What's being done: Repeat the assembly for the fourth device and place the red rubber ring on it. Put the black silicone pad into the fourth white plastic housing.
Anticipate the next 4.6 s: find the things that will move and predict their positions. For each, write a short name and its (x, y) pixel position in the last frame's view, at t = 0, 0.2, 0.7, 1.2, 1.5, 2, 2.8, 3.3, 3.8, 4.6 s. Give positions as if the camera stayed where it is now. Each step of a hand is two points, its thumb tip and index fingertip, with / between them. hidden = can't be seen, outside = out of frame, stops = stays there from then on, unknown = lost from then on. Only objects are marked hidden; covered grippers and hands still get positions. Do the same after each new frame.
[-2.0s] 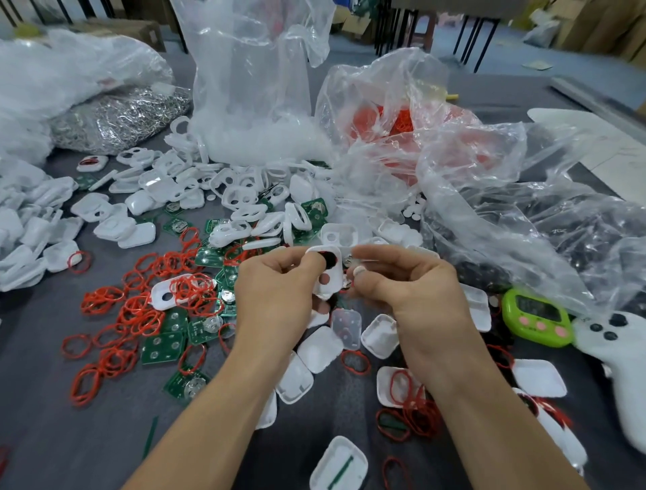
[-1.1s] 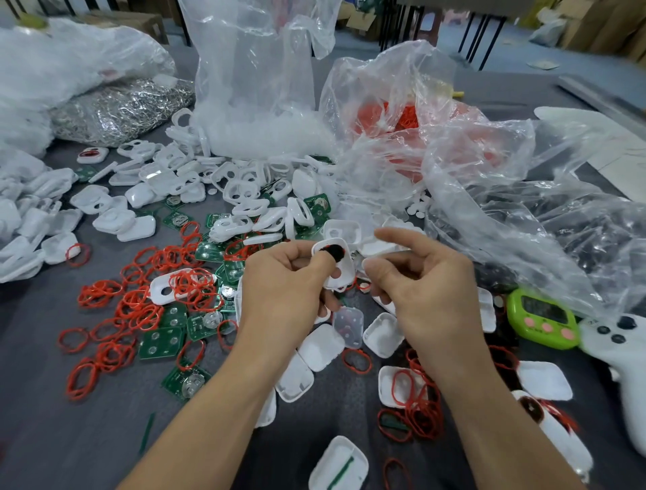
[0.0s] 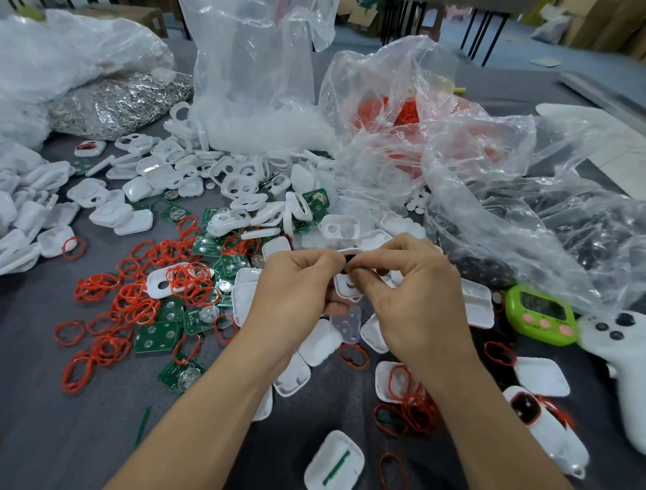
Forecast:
white plastic housing with dark window: (347, 277) (350, 277) (353, 274) (351, 268) (349, 268) (345, 273) (355, 257) (323, 231) (313, 230) (334, 258)
left hand: (340, 257)/(365, 258) (341, 258)/(369, 261) (341, 255)/(365, 257) (347, 278)/(368, 250) (345, 280)/(360, 256) (348, 259)/(361, 255) (339, 247)/(372, 250) (306, 227)/(343, 221) (299, 224)/(329, 218) (321, 246)/(351, 241)
right hand: (348, 272)/(342, 263) (350, 274)/(346, 270) (349, 274)/(376, 263) (351, 262)/(352, 267) (364, 257)/(356, 266) (358, 261)/(352, 264) (374, 243)/(373, 247) (394, 232)/(389, 237) (374, 194)/(362, 192) (381, 220)/(381, 214)

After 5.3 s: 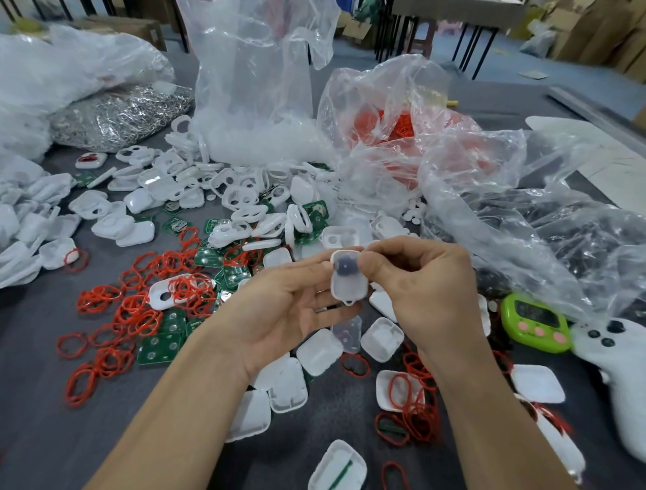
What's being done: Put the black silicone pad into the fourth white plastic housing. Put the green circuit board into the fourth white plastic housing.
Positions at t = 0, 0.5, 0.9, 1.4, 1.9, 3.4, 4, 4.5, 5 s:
white plastic housing with dark window: (348, 277) (348, 277) (346, 271) (346, 272) (294, 242) (334, 267) (335, 272) (339, 279) (340, 280)
translucent silicone pad: (348, 274) (347, 275) (346, 269) (346, 270) (294, 240) (334, 265) (336, 269) (336, 265) hidden
green circuit board: (316, 214) (316, 214) (316, 214) (316, 214) (320, 221) (379, 249) (373, 244) (346, 274) (343, 278)
left hand: (338, 265)/(366, 256) (337, 266)/(365, 259) (334, 260)/(364, 251) (334, 262)/(366, 253) (281, 236)/(314, 228) (322, 256)/(351, 247) (326, 256)/(357, 258) (332, 262)/(359, 261) (334, 264)/(361, 262)
right hand: (354, 254)/(360, 247) (343, 254)/(372, 266) (368, 247)/(375, 247) (358, 246)/(369, 256) (329, 221)/(317, 219) (373, 258)/(386, 241) (377, 240)/(392, 240) (351, 257)/(352, 254) (349, 259)/(349, 259)

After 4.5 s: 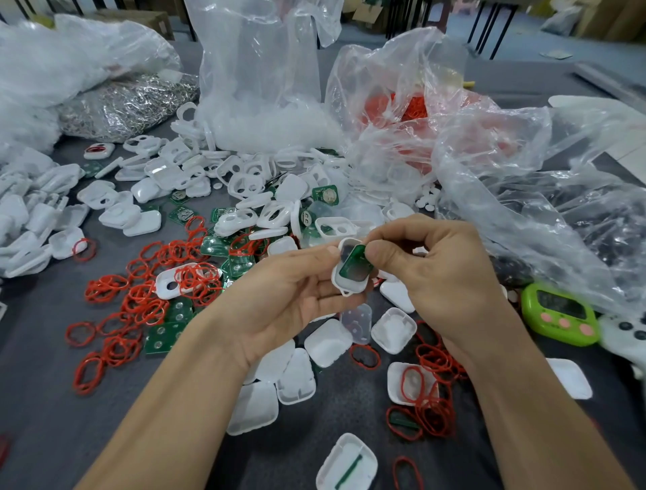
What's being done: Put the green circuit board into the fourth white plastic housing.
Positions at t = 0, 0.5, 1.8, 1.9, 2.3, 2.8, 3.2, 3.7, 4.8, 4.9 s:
left hand: (342, 249)/(371, 248) (344, 251)/(372, 250) (336, 244)/(370, 240) (337, 246)/(369, 240) (339, 245)/(369, 240) (337, 246)/(366, 240) (335, 241)/(370, 236) (340, 243)/(369, 238) (351, 281)/(370, 248) (352, 283)/(371, 248)
right hand: (362, 244)/(363, 240) (359, 246)/(360, 246) (366, 225)/(376, 227) (354, 237)/(362, 232) (352, 239)/(355, 238) (347, 235)/(348, 242) (380, 237)/(368, 230) (358, 252)/(349, 236) (359, 257)/(356, 247) (361, 259)/(356, 248)

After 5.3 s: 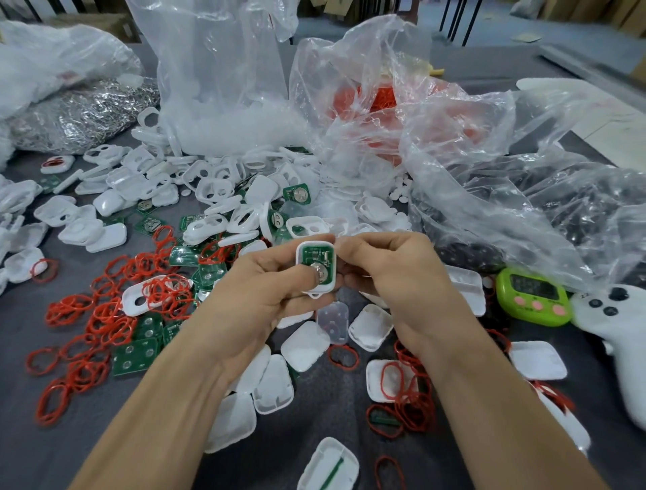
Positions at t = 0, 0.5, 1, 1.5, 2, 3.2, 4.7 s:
left hand: (319, 276)/(337, 244) (316, 276)/(336, 248) (318, 270)/(334, 248) (319, 279)/(335, 251) (318, 282)/(338, 251) (322, 284)/(341, 257) (319, 277)/(338, 249)
right hand: (330, 248)/(325, 253) (327, 266)/(322, 252) (331, 258)/(325, 246) (331, 267)/(325, 254) (333, 269)/(325, 254) (327, 258)/(325, 253) (327, 264)/(326, 261)

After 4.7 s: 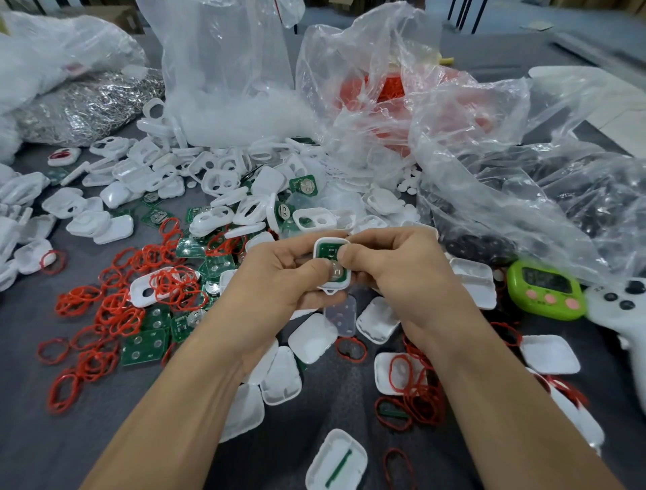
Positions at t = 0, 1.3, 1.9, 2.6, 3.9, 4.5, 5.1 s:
white plastic housing with dark window: (332, 265) (320, 253) (306, 234) (242, 211) (292, 230) (302, 233) (282, 225)
translucent silicone pad: hidden hidden (305, 231) (242, 208) (291, 227) (302, 230) (283, 222)
green circuit board: (332, 262) (322, 234) hidden hidden hidden hidden (408, 218)
green circuit board: hidden hidden hidden (290, 217) (343, 236) (372, 268) (370, 268)
left hand: (327, 268)/(346, 240) (313, 239)/(342, 234) (289, 228)/(322, 221) (228, 203)/(262, 198) (281, 226)/(307, 219) (290, 226)/(318, 221) (270, 218)/(301, 216)
right hand: (336, 255)/(334, 252) (326, 248)/(329, 234) (365, 228)/(357, 199) (355, 193)/(345, 195) (358, 230)/(350, 219) (377, 246)/(370, 246) (367, 273)/(365, 264)

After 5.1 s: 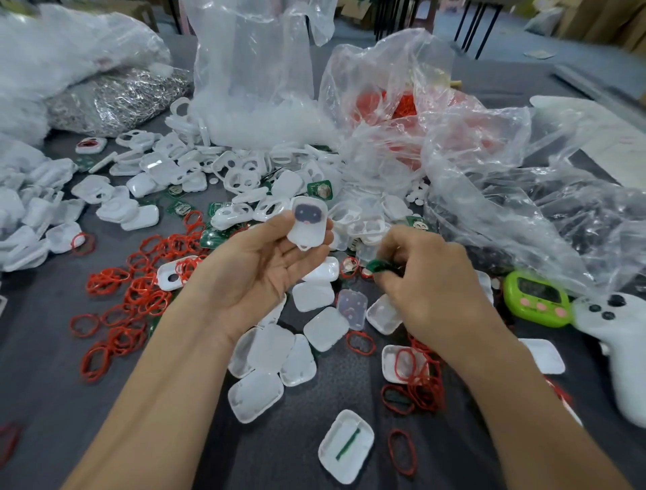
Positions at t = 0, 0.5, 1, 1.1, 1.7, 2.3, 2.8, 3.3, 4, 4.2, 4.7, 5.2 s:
white plastic housing with dark window: (307, 222) (306, 222) (311, 225) (314, 226) (315, 228) (315, 229) (322, 232) (334, 232) (345, 245) (347, 246) stops
translucent silicone pad: (308, 219) (307, 219) (311, 222) (314, 223) (316, 225) (316, 227) (322, 230) (333, 229) (339, 230) (341, 230) (344, 230) hidden
green circuit board: (382, 267) (357, 280) (357, 281) (357, 281) hidden hidden (376, 239) (368, 241) (355, 231) (355, 234) (354, 245) (353, 242)
left hand: (296, 215)/(324, 215) (297, 214)/(324, 215) (301, 218)/(329, 219) (303, 219)/(331, 218) (304, 220)/(334, 222) (306, 222)/(333, 224) (312, 224)/(337, 223) (331, 231)/(351, 218) (338, 229)/(366, 224) (337, 232)/(367, 227) (338, 237)/(366, 232) (339, 237)/(368, 231)
right hand: (376, 272)/(377, 263) (374, 277)/(358, 271) (377, 274)/(358, 267) (378, 275)/(358, 268) (362, 277)/(371, 289) (367, 308)/(357, 308) (368, 238)/(382, 222) (371, 237)/(371, 228) (360, 222)/(367, 218) (360, 225)/(364, 223) (355, 232)/(357, 232) (354, 227)/(359, 223)

